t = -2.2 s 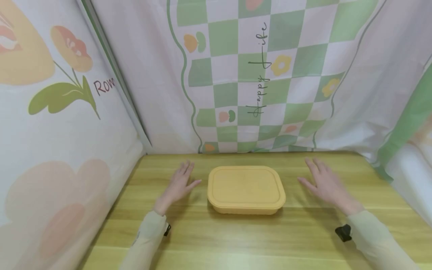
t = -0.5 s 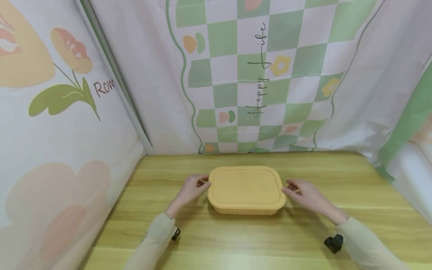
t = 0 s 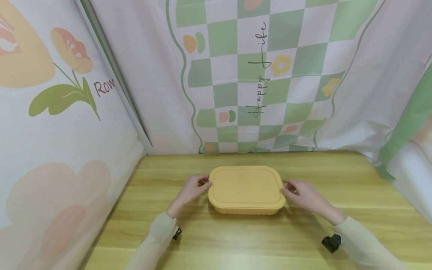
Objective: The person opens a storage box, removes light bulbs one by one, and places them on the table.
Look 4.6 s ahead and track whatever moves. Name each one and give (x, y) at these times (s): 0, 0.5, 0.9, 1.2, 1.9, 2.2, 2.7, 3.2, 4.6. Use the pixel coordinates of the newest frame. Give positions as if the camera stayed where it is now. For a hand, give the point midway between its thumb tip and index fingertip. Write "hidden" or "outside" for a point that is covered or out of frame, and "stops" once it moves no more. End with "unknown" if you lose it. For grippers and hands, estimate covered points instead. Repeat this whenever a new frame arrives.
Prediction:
yellow box lid: (246, 187) (246, 187) (245, 187) (245, 187) (245, 185) (243, 184) (232, 183) (219, 184) (188, 188)
left hand: (220, 180) (220, 181) (220, 181) (221, 181) (220, 180) (217, 178) (208, 176) (196, 177) (166, 183)
right hand: (291, 185) (289, 185) (288, 185) (288, 185) (288, 183) (286, 182) (275, 186) (263, 188) (227, 191)

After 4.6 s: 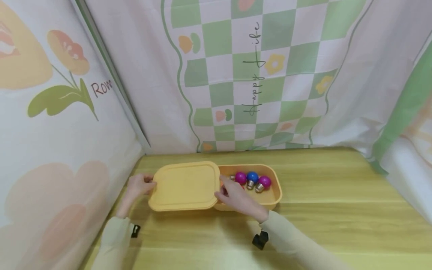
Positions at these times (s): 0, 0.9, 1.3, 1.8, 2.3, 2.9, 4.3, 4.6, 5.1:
yellow box lid: (186, 186) (169, 189) (164, 189) (161, 193) stops
left hand: (164, 182) (147, 187) (142, 188) (139, 190) (138, 193) (140, 193) (143, 187) (154, 176) (177, 172)
right hand: (224, 188) (207, 196) (202, 197) (196, 203) (194, 200) (196, 205) (195, 206) (193, 203) (214, 187)

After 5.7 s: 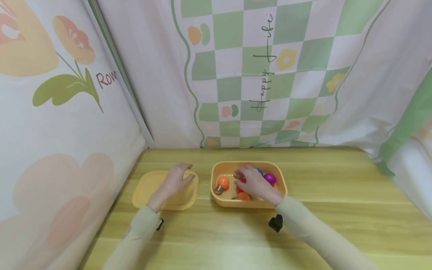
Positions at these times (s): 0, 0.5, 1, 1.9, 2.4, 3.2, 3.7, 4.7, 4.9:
red light bulb: (242, 187) (242, 187) (242, 187) (243, 186) (244, 187) (247, 185) (252, 181) (270, 172) (275, 170)
left hand: (203, 171) (218, 172) (224, 179) stops
right hand: (244, 178) (251, 183) (252, 186) (251, 186) (252, 188) (255, 185) (261, 182) (279, 174) (285, 173)

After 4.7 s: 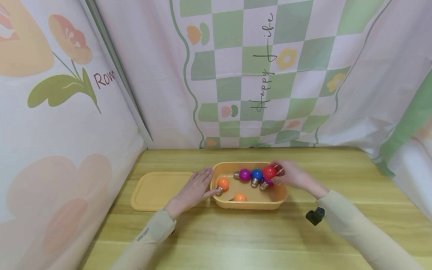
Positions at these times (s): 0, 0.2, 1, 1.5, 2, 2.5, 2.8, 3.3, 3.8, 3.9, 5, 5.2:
red light bulb: (270, 173) (276, 171) (292, 170) (299, 173) (304, 175) stops
right hand: (279, 174) (285, 174) (301, 171) (309, 174) (315, 176) (318, 179) (318, 179) (317, 180) (316, 180) (316, 180) (320, 178) (321, 177)

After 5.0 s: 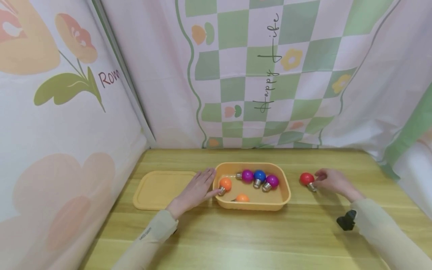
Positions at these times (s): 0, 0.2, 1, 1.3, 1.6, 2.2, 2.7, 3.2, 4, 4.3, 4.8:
right hand: (324, 180) (324, 179) (323, 173) (320, 171) (313, 168) (298, 168) (287, 170) (278, 174) (276, 176) (275, 177) (279, 179)

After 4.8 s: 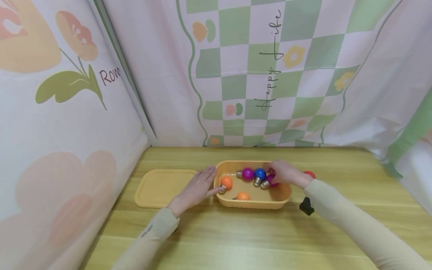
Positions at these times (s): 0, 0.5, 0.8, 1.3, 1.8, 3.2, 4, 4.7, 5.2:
purple light bulb: (271, 180) (269, 183) (268, 183) (268, 183) (269, 181) (285, 172) (301, 168) (313, 168) (320, 169)
right hand: (280, 178) (278, 182) (278, 184) (278, 185) (277, 185) (291, 172) (307, 169) (321, 168) (329, 168)

